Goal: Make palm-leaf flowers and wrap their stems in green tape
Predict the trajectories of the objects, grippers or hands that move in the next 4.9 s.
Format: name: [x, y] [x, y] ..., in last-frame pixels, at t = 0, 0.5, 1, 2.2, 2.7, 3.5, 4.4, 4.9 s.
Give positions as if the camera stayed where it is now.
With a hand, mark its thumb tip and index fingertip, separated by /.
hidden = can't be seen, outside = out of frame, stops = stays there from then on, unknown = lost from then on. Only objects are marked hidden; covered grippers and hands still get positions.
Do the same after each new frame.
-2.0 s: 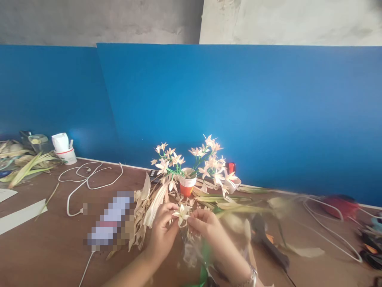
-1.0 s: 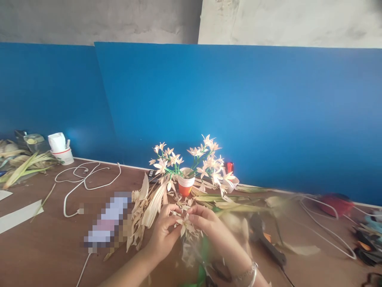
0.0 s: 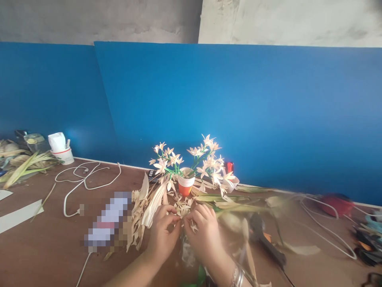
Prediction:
small cream palm-leaf flower: [183, 216] [183, 213] [186, 215] [186, 208] [190, 211] [189, 213] [191, 214] [186, 211]
black hot glue gun: [263, 236] [263, 236] [263, 236] [260, 236] [282, 217] [217, 235] [217, 233] [199, 238]
left hand: [177, 219]/[182, 222] [180, 219]/[184, 219] [180, 218]/[183, 220] [186, 217]/[185, 219] [191, 219]/[189, 220] [191, 220]/[190, 225] [190, 221]/[189, 224] [186, 216]/[185, 219]
right hand: [188, 219]/[188, 225] [192, 210]/[188, 212] [188, 213]/[189, 218] [268, 247]/[262, 234] [279, 229]/[287, 218] [202, 228]/[202, 230] [204, 227]/[203, 226] [195, 235]/[192, 240]

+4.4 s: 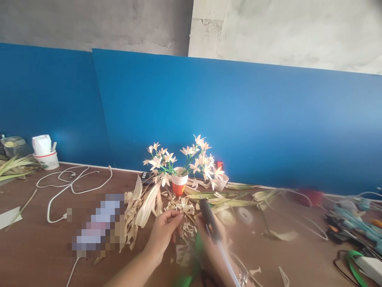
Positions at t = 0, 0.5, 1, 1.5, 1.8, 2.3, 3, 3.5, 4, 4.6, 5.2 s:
small cream palm-leaf flower: [185, 208] [181, 206] [181, 206] [180, 205] [181, 205] [181, 206] [180, 206] [181, 206] [194, 226] [181, 204] [182, 204]
black hot glue gun: [209, 220] [194, 227] [194, 226] [193, 227] [194, 226] [194, 227] [193, 227] [194, 227] [216, 214] [254, 232] [255, 233]
left hand: [185, 214]/[183, 219] [180, 210]/[180, 214] [181, 211]/[180, 215] [180, 210]/[180, 215] [180, 211]/[180, 214] [180, 211]/[180, 215] [180, 210]/[179, 214] [181, 211]/[179, 214] [187, 225]/[187, 231] [180, 211]/[178, 214] [180, 211]/[179, 213]
right hand: [198, 219]/[197, 219] [189, 228]/[187, 234] [191, 230]/[190, 238] [191, 232]/[191, 241] [191, 232]/[193, 241] [191, 233]/[192, 242] [191, 232]/[192, 243] [191, 234]/[193, 244] [203, 224]/[205, 232] [261, 242]/[256, 233] [214, 219]/[208, 222]

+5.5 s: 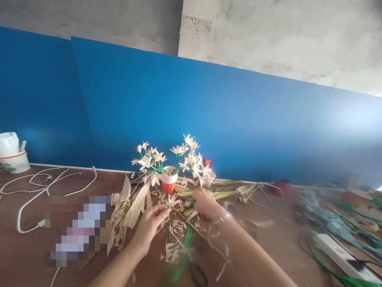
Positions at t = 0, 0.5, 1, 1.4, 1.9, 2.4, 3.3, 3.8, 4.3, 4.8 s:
small cream palm-leaf flower: [171, 203] [178, 208] [179, 210] [187, 225] hidden hidden [170, 202] [172, 202] stops
strip of green tape: [188, 238] [185, 224] [198, 194] [205, 204] [192, 214] [187, 219] [180, 210] [179, 216] [183, 215] [183, 215]
left hand: [171, 209]/[169, 211] [176, 217]/[176, 220] [175, 218]/[173, 221] [178, 227]/[179, 232] [182, 245]/[189, 250] [184, 246]/[188, 251] [170, 206]/[170, 210] [172, 209]/[172, 210] stops
right hand: [198, 203]/[194, 204] [192, 202]/[186, 198] [210, 189]/[205, 190] [222, 202]/[211, 193] [177, 215]/[173, 218] [184, 221]/[178, 221] [175, 209]/[179, 213] stops

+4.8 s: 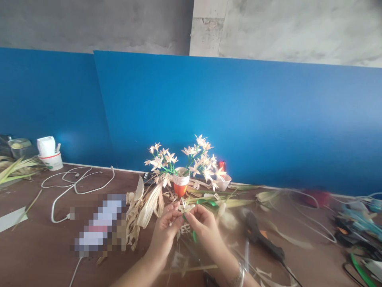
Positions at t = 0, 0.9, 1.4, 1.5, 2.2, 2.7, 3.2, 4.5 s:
strip of green tape: [195, 221] [195, 221] [195, 221] [195, 222] [192, 224] [191, 224] [190, 229] [194, 219]
left hand: [184, 216]/[185, 217] [185, 216]/[185, 218] [184, 216]/[185, 218] [185, 216]/[185, 219] [183, 214]/[185, 217] [179, 211]/[182, 209] [180, 217]/[183, 213] [179, 213]/[179, 216]
right hand: [185, 212]/[192, 221] [186, 212]/[191, 221] [186, 213]/[190, 221] [186, 213]/[191, 221] [194, 208]/[194, 203] [192, 206]/[194, 210] [190, 215]/[188, 217] [189, 215]/[187, 214]

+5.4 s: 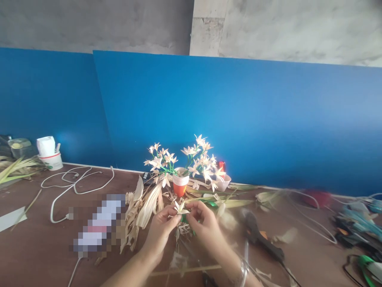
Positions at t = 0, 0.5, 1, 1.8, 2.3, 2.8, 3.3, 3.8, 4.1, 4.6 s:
small cream palm-leaf flower: [180, 210] [182, 213] [184, 216] [181, 209] [181, 209] [187, 220] [185, 221] [185, 218] [184, 217] [179, 209]
strip of green tape: [191, 219] [189, 228] [190, 230] [191, 224] [190, 226] [191, 242] [191, 243] [193, 240] [194, 239] [191, 224]
left hand: [181, 215]/[180, 219] [184, 222]/[184, 222] [187, 225]/[184, 231] [183, 216]/[183, 221] [182, 217]/[182, 219] [184, 230]/[184, 233] [184, 231]/[183, 232] [190, 226]/[185, 221] [189, 225]/[184, 225] [183, 216]/[180, 220]
right hand: [187, 215]/[186, 207] [188, 220]/[187, 208] [187, 222]/[189, 218] [186, 216]/[190, 218] [188, 216]/[187, 211] [188, 230]/[184, 211] [185, 228]/[186, 226] [190, 221]/[188, 221] [191, 221]/[188, 222] [184, 218]/[188, 222]

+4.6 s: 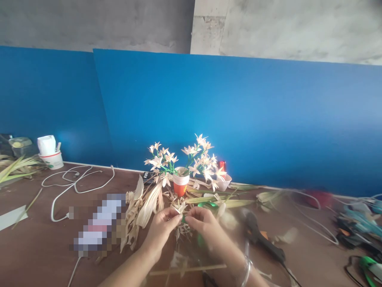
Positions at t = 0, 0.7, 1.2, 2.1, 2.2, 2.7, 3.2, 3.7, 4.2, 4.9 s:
small cream palm-leaf flower: [180, 209] [179, 210] [185, 216] [185, 218] [185, 218] [183, 216] [182, 213] [181, 212] [180, 216] [183, 217]
strip of green tape: [192, 223] [191, 223] [194, 232] [194, 233] [195, 234] [194, 229] [192, 223] [194, 227] [187, 236] [187, 243]
left hand: [183, 215]/[180, 220] [183, 217]/[182, 220] [188, 224]/[184, 228] [190, 225]/[186, 227] [190, 224]/[187, 225] [185, 221]/[184, 224] [187, 219]/[184, 222] [184, 217]/[181, 219] [186, 218]/[183, 221] [188, 218]/[181, 224]
right hand: [184, 218]/[188, 222] [187, 219]/[190, 223] [189, 221]/[188, 212] [189, 221]/[189, 221] [190, 220]/[190, 221] [189, 218]/[187, 220] [188, 214]/[189, 213] [185, 219]/[189, 225] [192, 219]/[179, 213] [192, 217]/[187, 221]

